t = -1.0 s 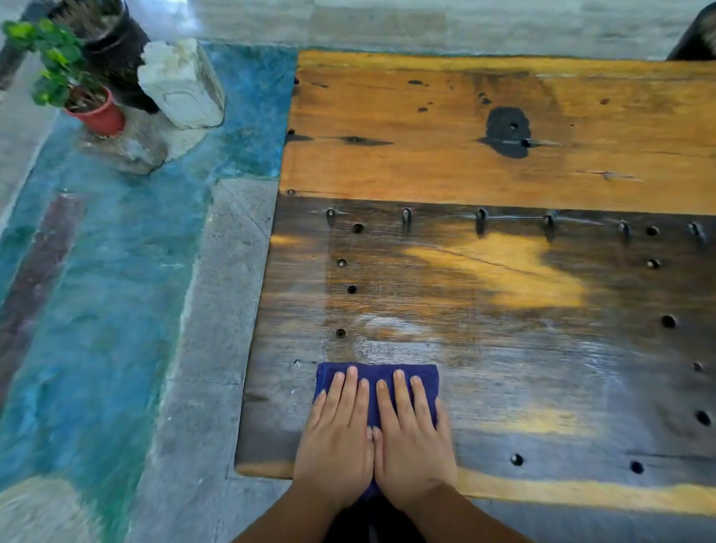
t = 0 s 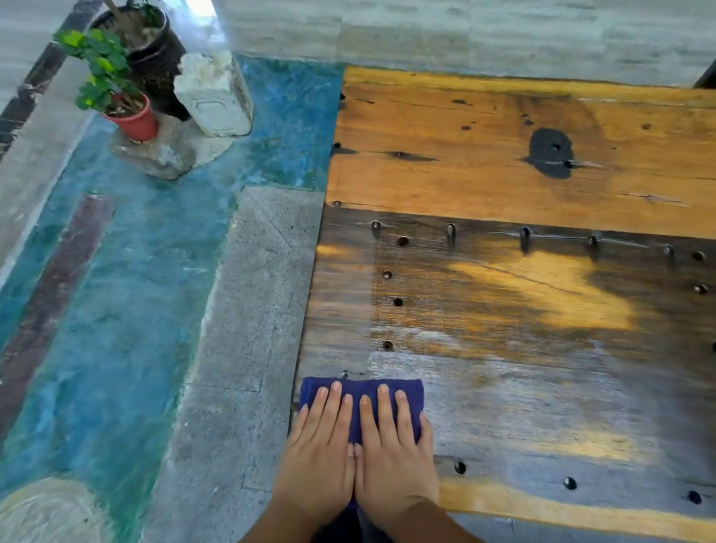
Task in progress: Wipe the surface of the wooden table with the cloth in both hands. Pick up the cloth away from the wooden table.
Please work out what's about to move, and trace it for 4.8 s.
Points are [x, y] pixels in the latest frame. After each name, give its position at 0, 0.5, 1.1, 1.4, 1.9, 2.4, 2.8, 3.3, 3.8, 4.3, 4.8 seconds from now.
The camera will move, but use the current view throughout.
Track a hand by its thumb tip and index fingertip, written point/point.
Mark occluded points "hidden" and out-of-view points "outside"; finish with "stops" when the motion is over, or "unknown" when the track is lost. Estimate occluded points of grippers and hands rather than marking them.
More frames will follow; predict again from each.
purple cloth: [359, 437] [351, 409] [363, 233] [371, 152] [377, 92] [371, 120] [360, 281] [352, 414] [355, 417] [352, 450] [352, 453]
left hand: [348, 449]/[341, 405] [344, 420]/[341, 378] [358, 229]/[354, 206] [367, 145]/[362, 121] [374, 77]/[369, 55] [367, 118]/[360, 95] [351, 278]/[342, 252] [346, 415]/[338, 374] [318, 375]/[324, 356] [297, 487]/[310, 455] [320, 440]/[315, 422]
right hand: [358, 451]/[372, 418] [356, 404]/[368, 382] [364, 228]/[374, 201] [372, 147]/[379, 126] [378, 77]/[384, 61] [372, 117]/[380, 98] [360, 278]/[369, 249] [354, 414]/[366, 374] [396, 382]/[397, 351] [403, 497]/[398, 460] [390, 457]/[400, 438]

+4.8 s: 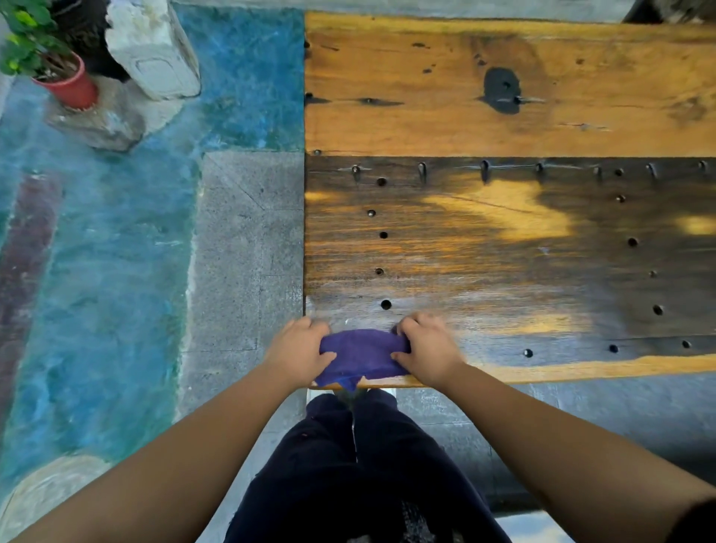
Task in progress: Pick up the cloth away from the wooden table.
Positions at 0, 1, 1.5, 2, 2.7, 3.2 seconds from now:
purple cloth: [362, 355] outside outside outside outside outside
left hand: [334, 349]/[327, 337] outside outside outside outside outside
right hand: [393, 353]/[399, 338] outside outside outside outside outside

